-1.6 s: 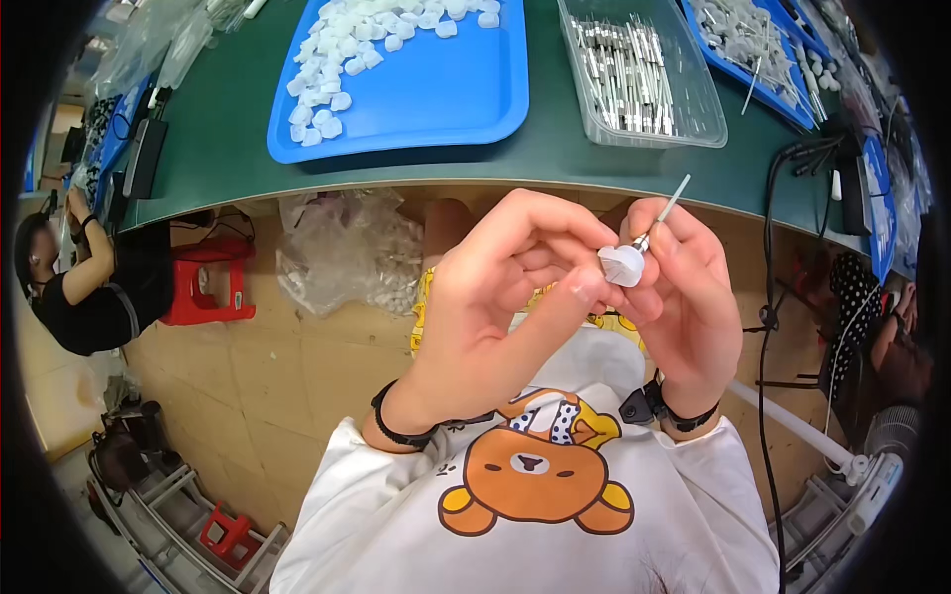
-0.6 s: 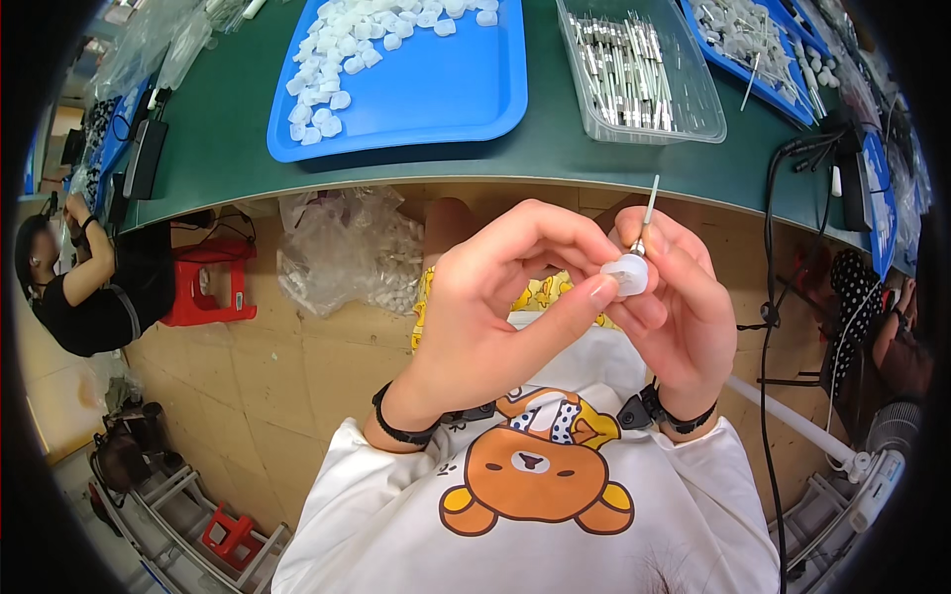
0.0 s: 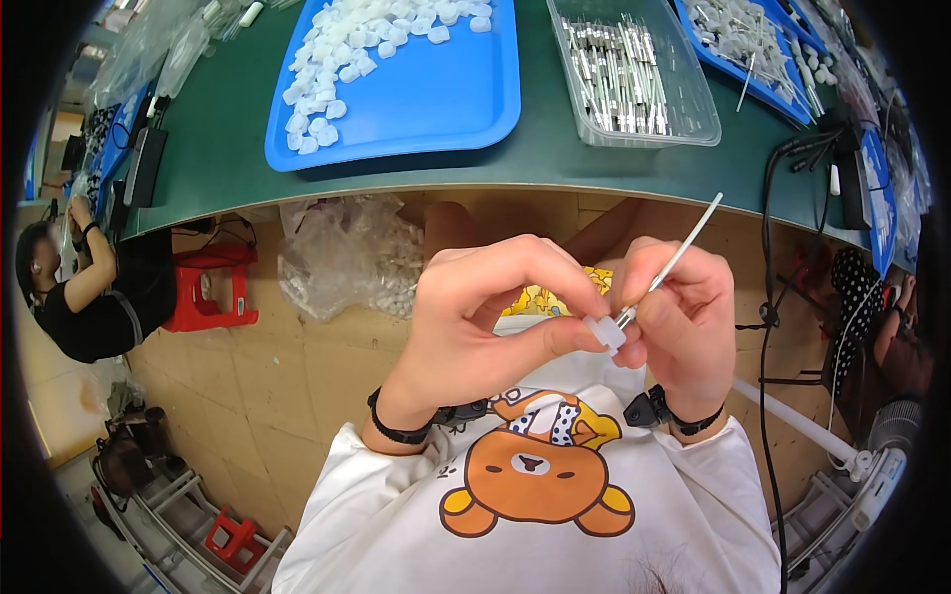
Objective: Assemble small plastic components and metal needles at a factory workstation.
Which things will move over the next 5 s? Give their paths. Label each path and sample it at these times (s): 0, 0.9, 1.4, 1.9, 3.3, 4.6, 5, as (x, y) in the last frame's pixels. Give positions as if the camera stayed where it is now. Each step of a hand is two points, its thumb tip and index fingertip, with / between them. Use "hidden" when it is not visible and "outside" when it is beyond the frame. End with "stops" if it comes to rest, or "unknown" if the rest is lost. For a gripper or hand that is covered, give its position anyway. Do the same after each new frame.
bunch of metal needles with white stems: hidden hidden hidden hidden (621, 30) outside outside
left hand: (589, 335)/(590, 302) (545, 271)/(561, 217) (541, 275)/(561, 229) stops
right hand: (644, 296)/(627, 284) (814, 30)/(813, 10) (750, 106)/(752, 94) (809, 19)/(817, 7) (657, 57)/(643, 44) (654, 6)/(648, 24) outside

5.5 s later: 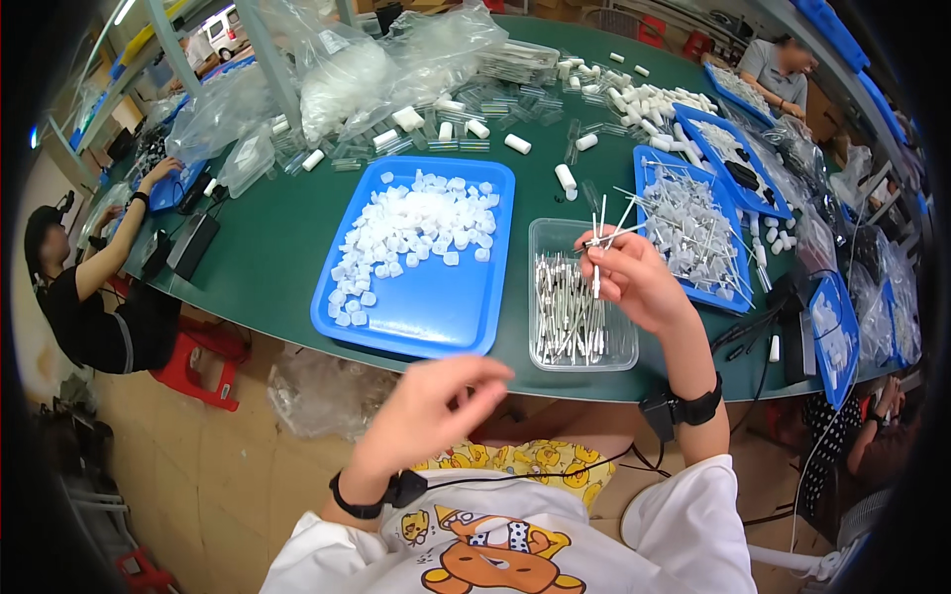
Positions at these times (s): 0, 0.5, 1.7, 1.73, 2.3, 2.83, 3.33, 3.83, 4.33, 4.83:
bunch of metal needles with white stems: (600, 242) (597, 247) (625, 244) (626, 244) (636, 231) (647, 242) (660, 268) (665, 289) stops
small translucent white plastic cap: hidden hidden hidden hidden (517, 177) (573, 218) (596, 257) (601, 273) stops
blue tray of white plastic caps: (419, 255) (419, 255) (417, 240) (419, 241) (442, 230) stops
left hand: (494, 390)/(496, 372) (446, 268)/(444, 246) (503, 256)/(507, 243) (504, 256)/(508, 243) (532, 186)/(535, 183) (566, 214)/(584, 216) (587, 258)/(600, 242) (585, 290)/(600, 254) (584, 299)/(594, 263) (594, 295)/(586, 258)
right hand: (598, 251)/(583, 247) (592, 254)/(579, 255) (614, 252)/(605, 240) (612, 253)/(603, 242) (626, 232)/(612, 235) (633, 244)/(627, 241) (630, 284)/(643, 258) (617, 300)/(642, 271) (616, 309)/(636, 269) (608, 308)/(633, 276)

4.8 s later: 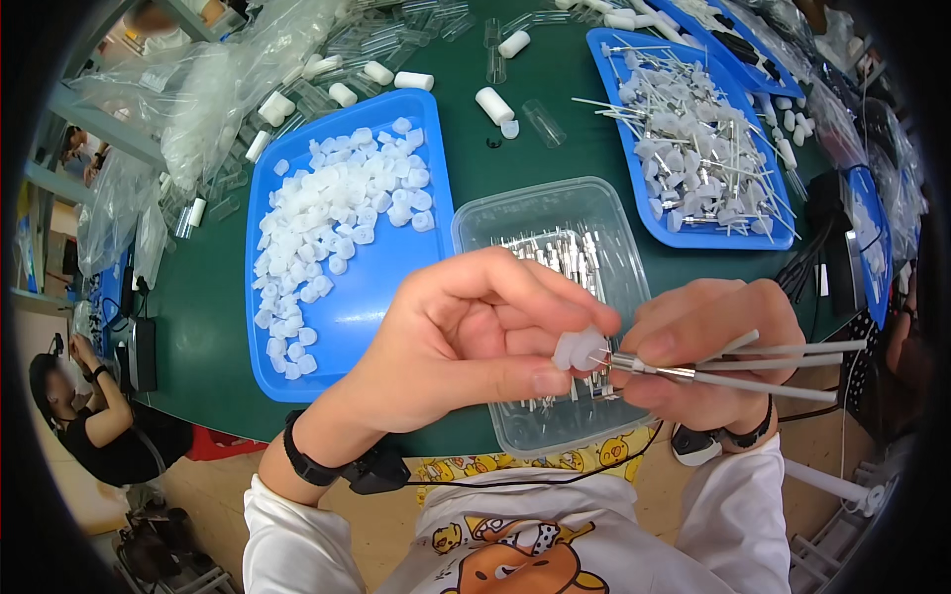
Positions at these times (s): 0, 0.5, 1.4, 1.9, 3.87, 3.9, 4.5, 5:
bunch of metal needles with white stems: (716, 367) (715, 365) (710, 354) (710, 354) (636, 246) (637, 247) (641, 261) (660, 285)
small translucent white plastic cap: (581, 350) (580, 347) (577, 339) (581, 361) (588, 321) (587, 322) (589, 341) (589, 353)
left hand: (570, 392)/(543, 320) (568, 387)/(546, 314) (547, 379)/(571, 306) (558, 392)/(544, 346) (551, 339)/(566, 297) (553, 340)/(566, 298) (556, 344)/(578, 315) (564, 357)/(577, 326)
right hand: (602, 403)/(646, 345) (603, 395)/(654, 344) (604, 378)/(646, 330) (607, 399)/(668, 333) (619, 250)/(603, 249) (617, 250)/(602, 249) (620, 276)/(604, 273) (625, 295)/(626, 282)

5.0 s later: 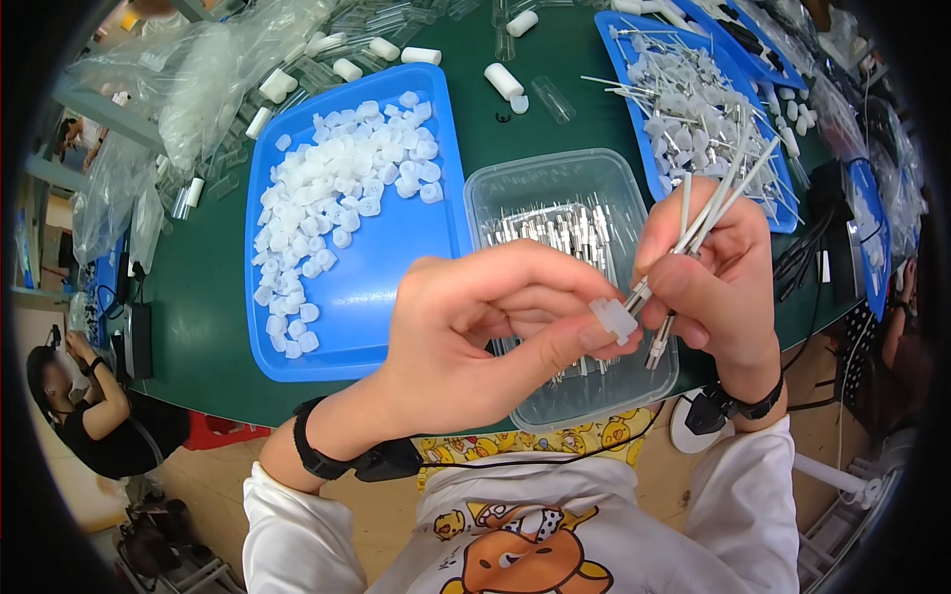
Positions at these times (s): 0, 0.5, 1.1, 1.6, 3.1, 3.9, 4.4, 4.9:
bunch of metal needles with white stems: (685, 249) (669, 229) (734, 130) (759, 117) (706, 136) (723, 172) (711, 195) (730, 262)
small translucent white plastic cap: (614, 319) (605, 300) (689, 102) hidden hidden hidden hidden hidden
small translucent white plastic cap: hidden hidden hidden hidden hidden (492, 183) (530, 191) (582, 241)
left hand: (589, 323)/(601, 292) (575, 294)/(587, 272) (481, 182)/(492, 171) (390, 140)/(419, 135) (421, 209)/(436, 167) (483, 186)/(493, 166) (527, 212)/(526, 157) (556, 250)/(569, 200)
right hand: (652, 258)/(650, 246) (638, 245)/(629, 243) (734, 107)/(709, 104) (762, 92)/(747, 89) (706, 119)/(651, 115) (702, 142)/(658, 152) (688, 162)/(661, 168) (737, 271)/(710, 237)

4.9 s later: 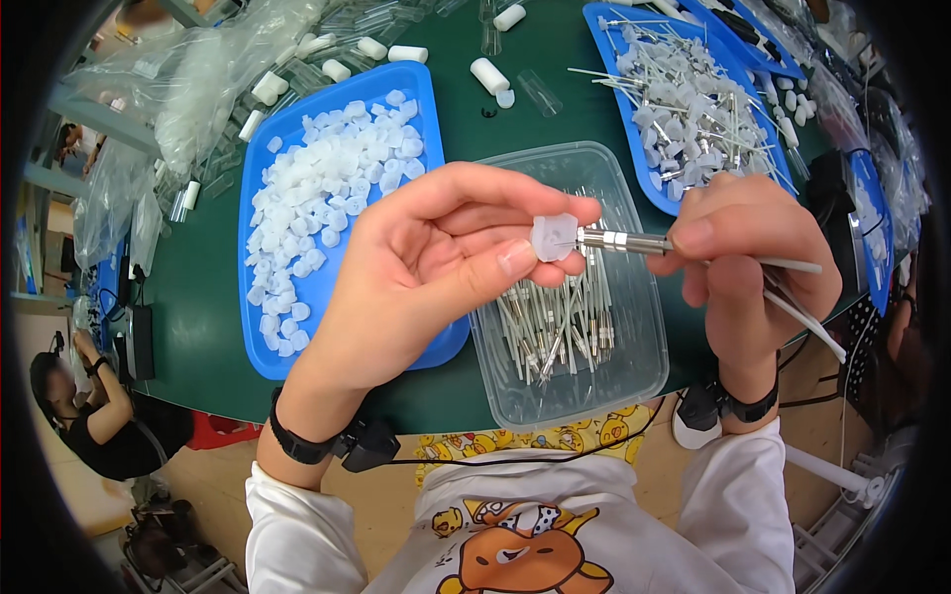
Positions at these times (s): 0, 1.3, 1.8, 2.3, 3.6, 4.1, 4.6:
bunch of metal needles with white stems: (710, 255) (697, 244) (695, 264) (694, 265) (693, 270) (695, 277) (695, 255)
small translucent white plastic cap: (554, 236) (531, 224) (547, 246) (543, 251) (548, 251) stops
left hand: (526, 246)/(541, 195) (523, 265)/(535, 188) (537, 286)/(539, 209) (537, 290)/(526, 222) (546, 292)/(531, 222) (552, 299)/(528, 226) (546, 302)/(517, 228)
right hand: (717, 265)/(689, 229) (651, 236)/(632, 212) (646, 254)/(630, 233) (630, 255)/(622, 234) (640, 258)/(623, 243) (635, 265)/(622, 247) (649, 237)/(619, 236)

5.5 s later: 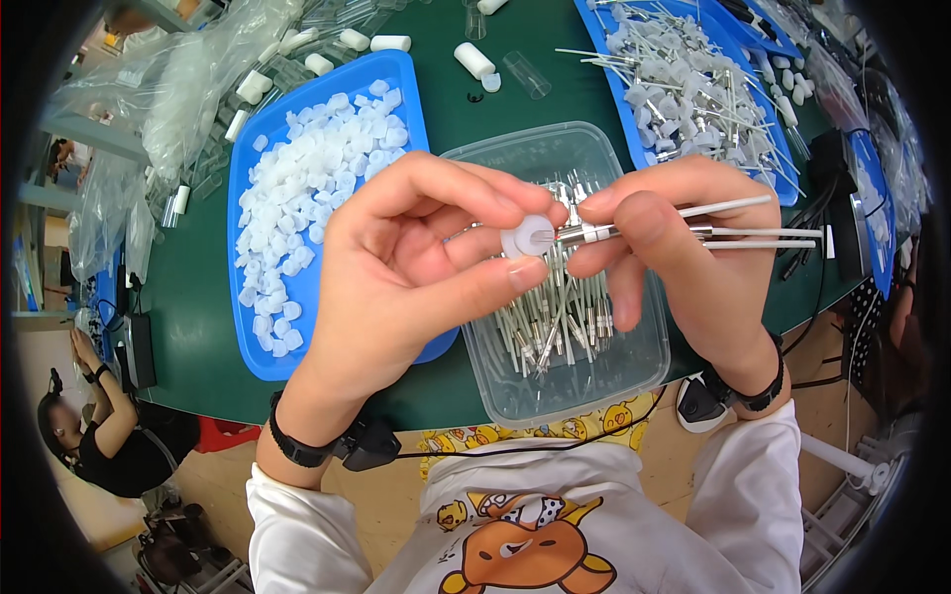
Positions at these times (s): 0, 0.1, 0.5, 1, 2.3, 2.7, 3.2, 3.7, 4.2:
bunch of metal needles with white stems: (692, 227) (689, 225) (691, 240) (696, 243) (701, 243) (697, 258) (693, 263) (678, 263) (657, 180)
small translucent white plastic cap: (528, 238) (526, 238) (525, 234) (527, 239) (535, 252) (536, 270) (544, 285) (547, 276) (581, 230)
left hand: (528, 287)/(490, 215) (528, 287)/(490, 214) (529, 285)/(488, 212) (533, 293)/(495, 210) (525, 302)/(510, 232) (519, 289)/(528, 250) (532, 308)/(537, 255) (540, 313)/(539, 248) (552, 287)/(550, 211)
right hand: (642, 194)/(606, 216) (639, 189)/(602, 214) (631, 215)/(600, 218) (637, 226)/(602, 220) (640, 222)/(610, 230) (644, 237)/(612, 242) (627, 252)/(601, 252) (616, 246)/(590, 251) (630, 135)/(589, 189)

